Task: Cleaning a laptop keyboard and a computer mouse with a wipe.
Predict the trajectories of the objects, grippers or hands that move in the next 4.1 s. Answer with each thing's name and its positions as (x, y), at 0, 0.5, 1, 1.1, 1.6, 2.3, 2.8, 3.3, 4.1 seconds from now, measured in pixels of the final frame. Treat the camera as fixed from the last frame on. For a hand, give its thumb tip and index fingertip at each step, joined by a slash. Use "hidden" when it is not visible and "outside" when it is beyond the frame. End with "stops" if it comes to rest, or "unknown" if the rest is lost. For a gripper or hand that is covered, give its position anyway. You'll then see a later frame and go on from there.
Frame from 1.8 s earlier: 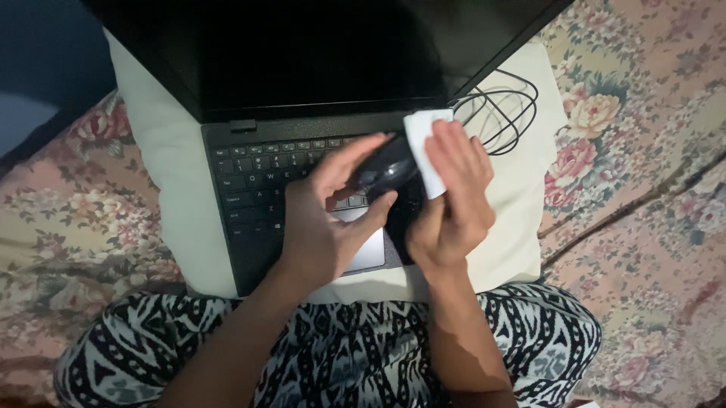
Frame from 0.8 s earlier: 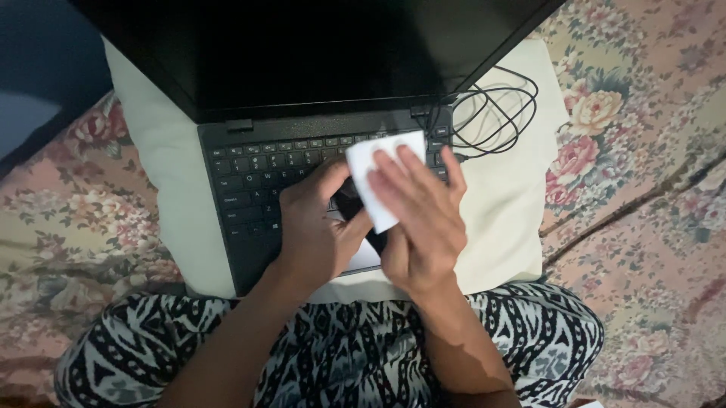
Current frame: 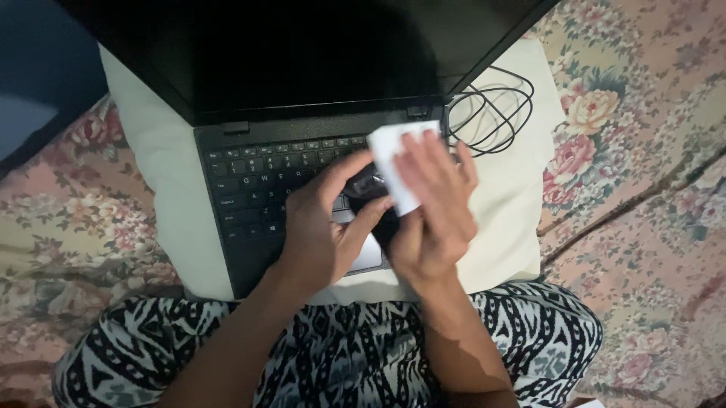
black wired computer mouse: (378, 177) (372, 177) (375, 177) (375, 176) (372, 177) (367, 166) (371, 163) (377, 165) (371, 166)
folded white wipe: (404, 163) (389, 172) (398, 170) (397, 169) (395, 168) (391, 169) (396, 157) (410, 150) (365, 175)
left hand: (386, 202)/(373, 154) (381, 201)/(370, 157) (383, 198)/(365, 155) (382, 200)/(363, 155) (385, 202)/(370, 156) (379, 189)/(359, 131) (385, 201)/(368, 128) (392, 203)/(370, 129) (380, 196)/(362, 125)
right hand: (414, 186)/(399, 155) (406, 196)/(385, 167) (417, 197)/(398, 162) (415, 192)/(397, 162) (410, 193)/(392, 161) (405, 199)/(387, 160) (413, 188)/(391, 152) (427, 182)/(413, 142) (384, 206)/(358, 171)

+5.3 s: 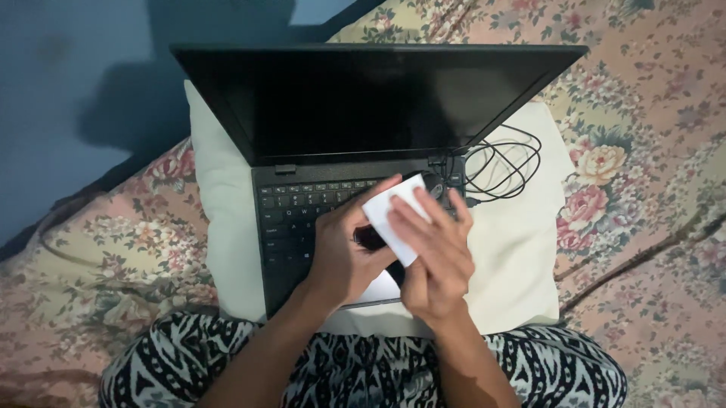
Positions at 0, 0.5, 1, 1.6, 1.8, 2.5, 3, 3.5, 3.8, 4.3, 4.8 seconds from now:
black wired computer mouse: (398, 213) (399, 210) (397, 203) (394, 202) (387, 208) (362, 194) (376, 200) (374, 198) (359, 191) (326, 203) (361, 203)
folded white wipe: (398, 216) (399, 217) (389, 213) (384, 221) (400, 210) (380, 202) (397, 200) (392, 198) (366, 201) (330, 217) (376, 222)
left hand: (411, 241)/(397, 177) (408, 236)/(395, 173) (402, 227)/(392, 171) (396, 227)/(386, 172) (398, 233)/(380, 178) (378, 215)/(356, 161) (388, 227)/(370, 171) (385, 222)/(367, 169) (372, 210)/(360, 171) (317, 212)/(315, 196) (353, 225)/(331, 196)
right hand: (413, 237)/(394, 213) (414, 245)/(395, 213) (405, 238)/(384, 212) (395, 246)/(379, 224) (411, 232)/(400, 209) (390, 227)/(375, 205) (408, 224)/(397, 201) (403, 221)/(395, 196) (379, 224)/(366, 202) (348, 238)/(328, 223) (382, 248)/(369, 231)

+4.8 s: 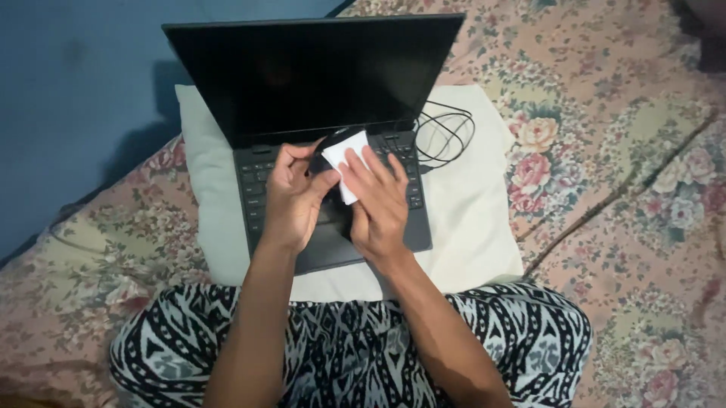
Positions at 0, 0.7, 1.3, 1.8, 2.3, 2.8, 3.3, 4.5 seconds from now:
black wired computer mouse: (338, 155) (352, 155) (353, 161) (348, 158) (344, 159) (356, 160) (361, 159) (362, 165)
folded white wipe: (349, 163) (376, 147) (384, 146) (373, 149) stops
left hand: (333, 174)/(313, 152) (355, 182)/(334, 155) (358, 185)/(336, 151) (359, 184)/(334, 146) (363, 183)/(337, 135) (370, 184)/(340, 142) (368, 184)/(350, 135) (367, 189)/(354, 143)
right hand: (358, 189)/(343, 168) (394, 172)/(379, 144) (396, 167)/(387, 145) (387, 173)/(376, 148) (383, 173)/(372, 148) stops

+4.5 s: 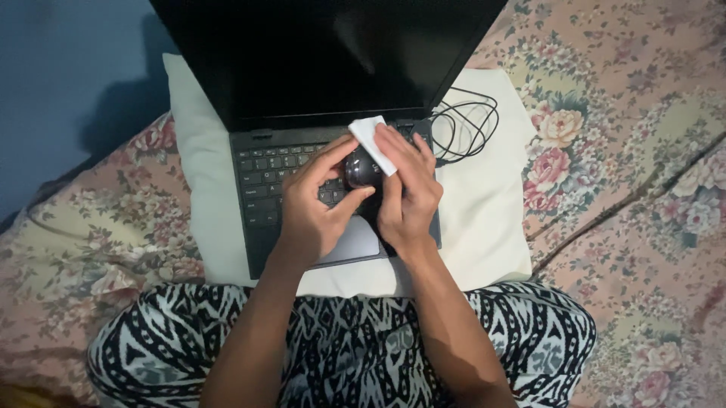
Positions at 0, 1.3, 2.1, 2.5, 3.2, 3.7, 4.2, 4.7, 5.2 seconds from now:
black wired computer mouse: (365, 163) (347, 157) (344, 164) (356, 173) (365, 168) (367, 169) (365, 170) (353, 163) (350, 162)
folded white wipe: (373, 143) (370, 145) (345, 162) (360, 159) (375, 154) (380, 148) (380, 147) (371, 155) (355, 162)
left hand: (371, 190)/(356, 138) (355, 186)/(333, 133) (353, 187)/(336, 134) (366, 197)/(353, 140) (368, 198)/(351, 137) (369, 201)/(349, 133) (367, 200)/(356, 147) (361, 189)/(338, 140) (356, 186)/(333, 137)
right hand: (392, 166)/(377, 138) (389, 169)/(375, 137) (370, 188)/(348, 161) (379, 178)/(364, 152) (392, 174)/(377, 147) (395, 164)/(381, 141) (399, 166)/(384, 140) (389, 176)/(376, 150) (379, 184)/(361, 161)

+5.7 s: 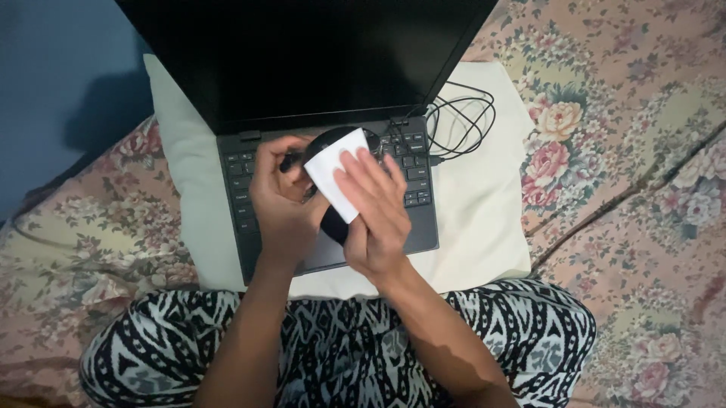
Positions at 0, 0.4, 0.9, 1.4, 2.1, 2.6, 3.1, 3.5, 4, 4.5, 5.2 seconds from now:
black wired computer mouse: (336, 156) (340, 157) (339, 157) (341, 157) (339, 156) (341, 160) (339, 161) (343, 165) stops
folded white wipe: (339, 171) (359, 165) (368, 155) (374, 152) (356, 159) (347, 166) (347, 166) (369, 149) (369, 148) (368, 147) (363, 153)
left hand: (338, 180)/(305, 145) (340, 179)/(323, 146) (343, 180)/(322, 154) (345, 181)/(324, 151) (338, 179)/(315, 152) (349, 187)/(324, 141) (352, 192)/(320, 138) (357, 193)/(331, 139) (359, 196)/(335, 143) stops
right hand: (360, 198)/(339, 171) (369, 196)/(353, 166) (376, 180)/(364, 151) (383, 178)/(370, 146) (368, 187)/(347, 160) (365, 189)/(341, 167) (357, 188)/(343, 167) (384, 174)/(372, 144) (385, 174)/(371, 144) (386, 172)/(370, 142) (382, 180)/(366, 149)

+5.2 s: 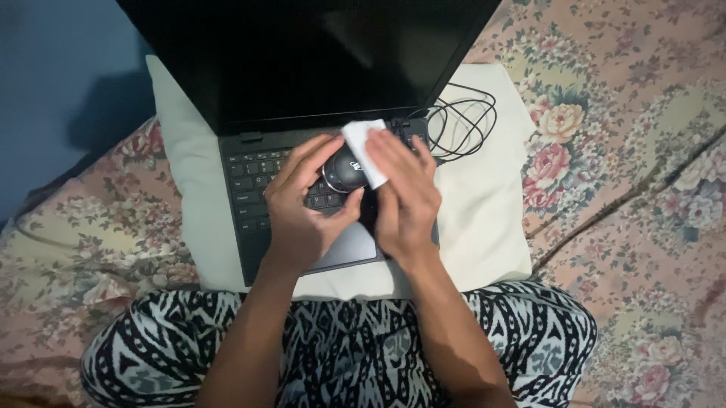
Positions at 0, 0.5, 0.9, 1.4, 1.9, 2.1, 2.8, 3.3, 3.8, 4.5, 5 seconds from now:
black wired computer mouse: (351, 165) (348, 164) (346, 163) (342, 157) (341, 151) (342, 151) (343, 154) (359, 162) (344, 160) (338, 150) (331, 147)
folded white wipe: (366, 150) (376, 143) (367, 147) (351, 157) (350, 161) (378, 142) (376, 145) (387, 141) (350, 158) (322, 173) (327, 170)
left hand: (362, 193)/(341, 137) (360, 194)/(339, 138) (358, 191)/(336, 137) (350, 186)/(326, 130) (339, 171)/(321, 131) (336, 172)/(322, 142) (339, 170)/(324, 143) (342, 171)/(343, 156) (317, 159)/(337, 132) (299, 158)/(320, 130) (295, 152)/(318, 125)
right hand: (386, 177)/(370, 145) (390, 168)/(377, 138) (385, 173)/(369, 143) (369, 183)/(351, 159) (364, 192)/(346, 162) (387, 165)/(376, 139) (388, 171)/(376, 139) (391, 169)/(383, 138) (366, 184)/(348, 163) (342, 195)/(313, 176) (348, 197)/(321, 173)

